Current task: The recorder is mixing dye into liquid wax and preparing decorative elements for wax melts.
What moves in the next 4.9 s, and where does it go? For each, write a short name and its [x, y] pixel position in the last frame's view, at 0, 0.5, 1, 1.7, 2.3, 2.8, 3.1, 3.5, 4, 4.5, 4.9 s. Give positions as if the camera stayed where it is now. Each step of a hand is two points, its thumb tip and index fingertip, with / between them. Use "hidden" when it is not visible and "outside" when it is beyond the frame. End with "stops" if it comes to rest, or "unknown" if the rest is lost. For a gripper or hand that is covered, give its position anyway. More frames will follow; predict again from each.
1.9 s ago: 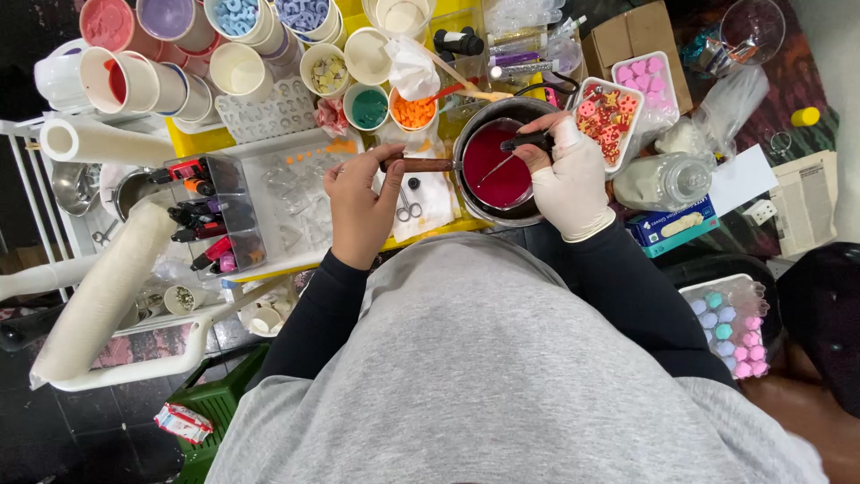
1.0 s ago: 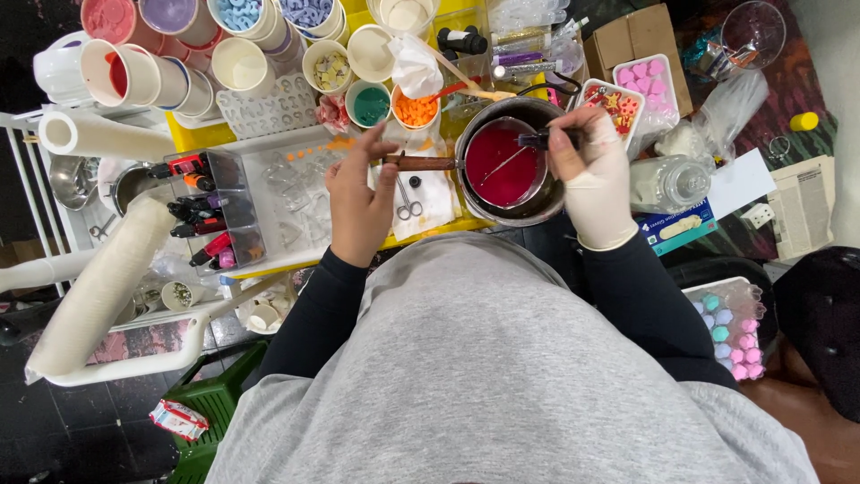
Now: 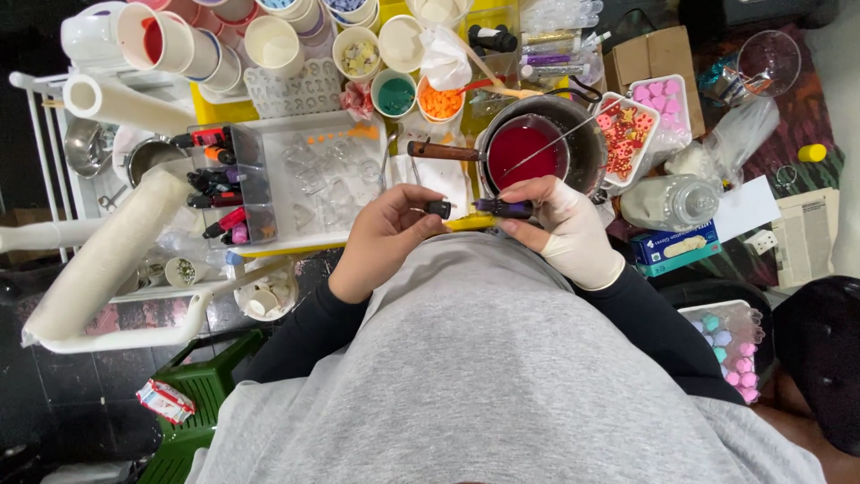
small dark dye bottle: [508, 208] [453, 216] [462, 213] [455, 217] [452, 226] [214, 227] [231, 221] [224, 227] hidden hidden hidden
small black bottle cap: [438, 208] [432, 217] [429, 216] [424, 219] [423, 226] [200, 242] [216, 233] hidden hidden hidden hidden
thin metal stirring rod: [562, 136] [562, 136] [562, 136] [562, 136] [562, 136] [562, 136] [562, 136] [546, 142] [566, 136] [557, 150] [565, 183]
left hand: [437, 220]/[440, 201] [432, 228]/[430, 215] [430, 229]/[425, 207] [426, 233]/[422, 210] [424, 238]/[422, 216] [213, 238]/[200, 239] [215, 234]/[211, 231] [208, 241]/[200, 234] [347, 181]/[340, 172] [450, 172]/[452, 146] [444, 165]/[451, 151]
right hand: [507, 227]/[511, 202] [465, 227]/[454, 219] [455, 245]/[471, 197] [458, 233]/[470, 205] [470, 232]/[459, 212] [470, 182]/[472, 183] [472, 183]/[474, 183] [530, 153]/[528, 157] [600, 123]/[638, 117] [598, 118]/[602, 88] [590, 180]/[584, 189]

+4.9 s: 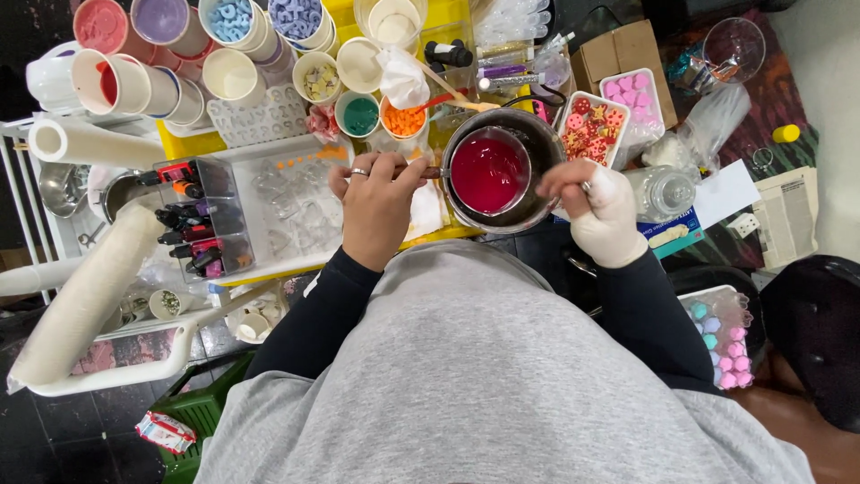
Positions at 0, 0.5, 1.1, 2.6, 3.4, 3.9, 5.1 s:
thin metal stirring rod: [537, 186] [528, 207] [536, 200] [522, 168] [544, 203] [519, 197] [543, 172]
right hand: [559, 182]/[555, 190] [547, 212]/[540, 217] [565, 194]/[555, 205] [543, 177]/[534, 179] [560, 181]/[551, 187] [519, 198]/[514, 200] [594, 148]/[573, 160]

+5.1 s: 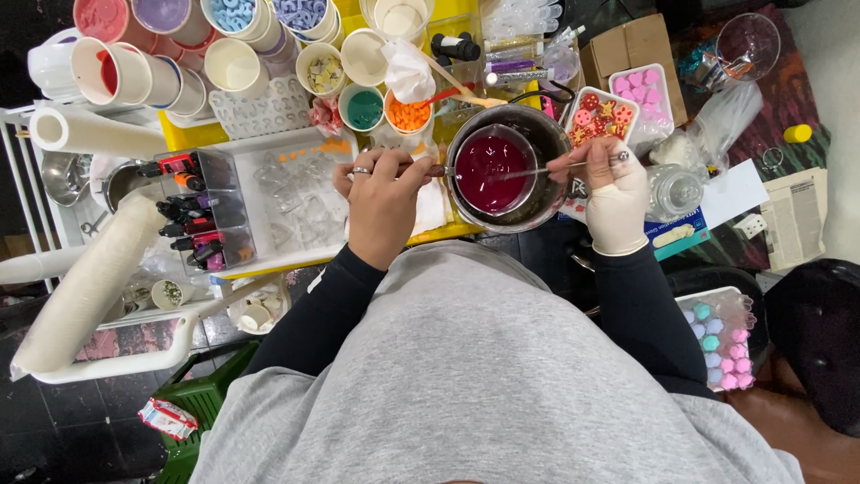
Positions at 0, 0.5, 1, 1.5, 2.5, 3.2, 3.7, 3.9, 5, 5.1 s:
thin metal stirring rod: [548, 169] [555, 169] [603, 160] [577, 159] [605, 147] [561, 158] [548, 149] [548, 148] [572, 158] [569, 156]
left hand: [422, 177]/[429, 162] [419, 176]/[429, 160] [417, 177]/[429, 160] [414, 178]/[431, 160] [426, 177]/[431, 158] [477, 168]/[477, 157] [529, 161]/[527, 155] [521, 168]/[520, 162] [483, 146]/[496, 143] [475, 151]/[488, 144]
right hand: [600, 145]/[578, 157] [602, 146]/[600, 140] [650, 130]/[653, 133] [611, 125]/[624, 131] [657, 124]/[667, 121] [596, 132]/[603, 127] [564, 123]/[583, 119] [571, 118]/[586, 115] [618, 130]/[625, 128] [617, 130]/[623, 122]

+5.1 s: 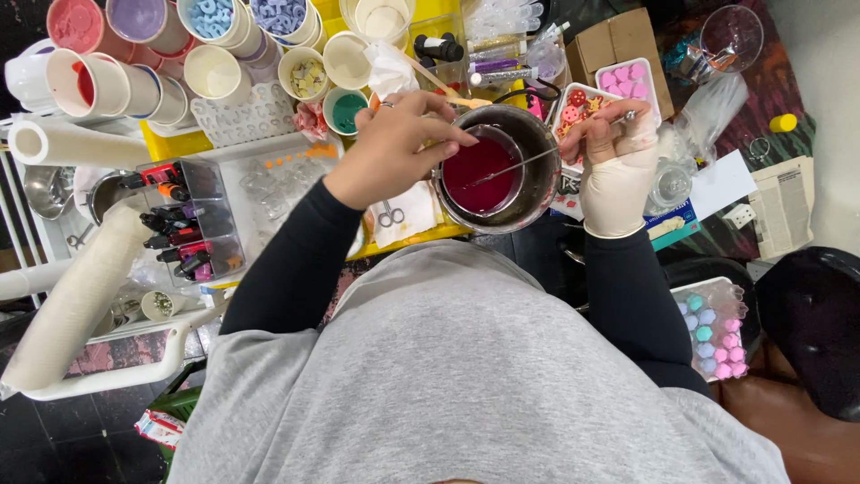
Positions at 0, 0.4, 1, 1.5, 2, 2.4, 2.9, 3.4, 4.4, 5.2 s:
thin metal stirring rod: [551, 151] [547, 165] [549, 162] [535, 154] [540, 165] [544, 179] [523, 197] [527, 156] [525, 163] [554, 146]
left hand: [456, 149]/[469, 141] [453, 169]/[455, 165] [461, 167]/[448, 83] [427, 136]/[439, 111] [376, 161]/[424, 159] [412, 179]/[407, 154] [413, 180]/[404, 165] stops
right hand: [597, 123]/[603, 115] [596, 138]/[600, 129] [593, 135]/[595, 128] [581, 154]/[568, 150] [590, 160]/[575, 165] [583, 174]/[568, 175] [543, 193]/[535, 198] [572, 151]/[556, 156] [568, 144]/[556, 154] [642, 130]/[607, 132]

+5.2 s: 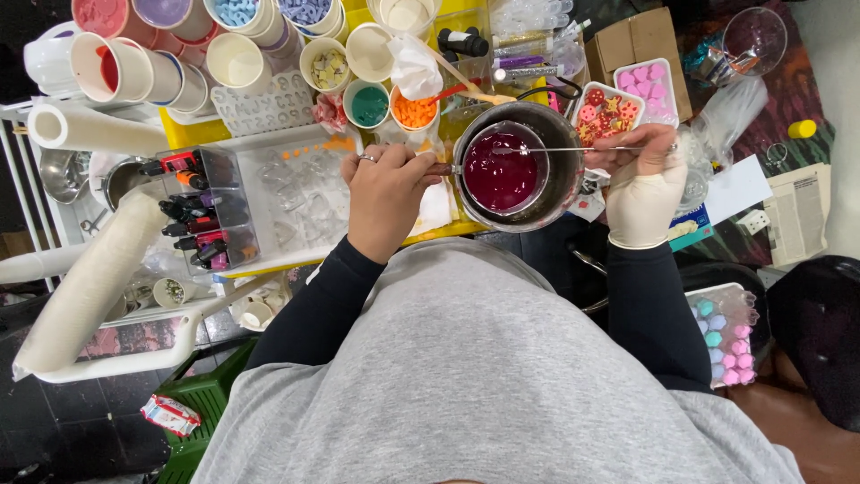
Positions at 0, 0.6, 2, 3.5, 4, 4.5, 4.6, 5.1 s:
thin metal stirring rod: [578, 149] [573, 155] [551, 176] [569, 154] [548, 174] [565, 159] [541, 162] [560, 167]
right hand: [670, 137]/[632, 138] [661, 130]/[629, 140] [600, 154]/[583, 166] [655, 131]/[634, 137] [599, 156]/[585, 164] [619, 140]/[604, 145] [594, 153]/[581, 163] [616, 147]/[602, 151]

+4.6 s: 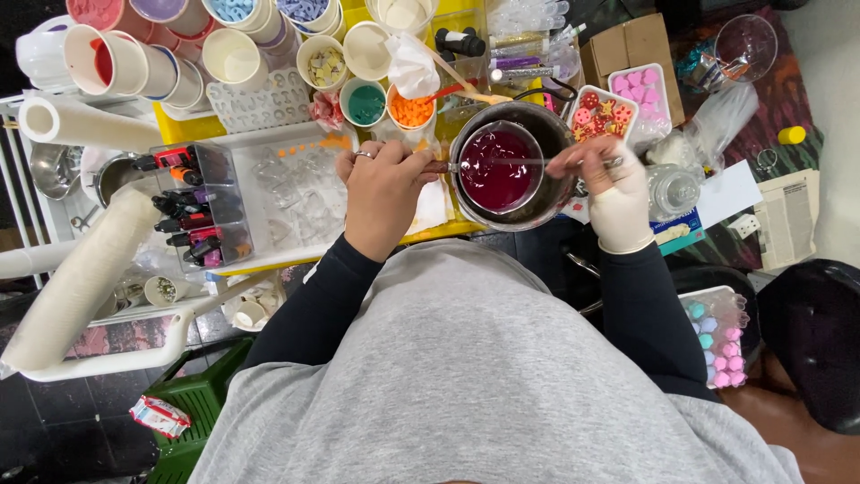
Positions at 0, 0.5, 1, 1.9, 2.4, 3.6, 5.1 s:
thin metal stirring rod: [537, 161] [556, 167] [541, 162] [566, 157] [535, 171] [541, 188] [581, 160]
steel saucepan with wooden handle: [513, 165] [512, 165] [511, 166] [511, 165] [512, 165] [515, 168] [531, 160]
left hand: [433, 175]/[429, 161] [434, 173]/[428, 161] [434, 173]/[428, 162] [434, 173]/[427, 163] [432, 174]/[427, 163] [443, 174]/[432, 168] [451, 166]/[446, 157]
right hand: [590, 152]/[577, 162] [611, 146]/[598, 151] [579, 159]/[568, 161] [619, 142]/[599, 141] [579, 167]/[558, 168] [574, 181]/[557, 185] [619, 144]/[604, 151]

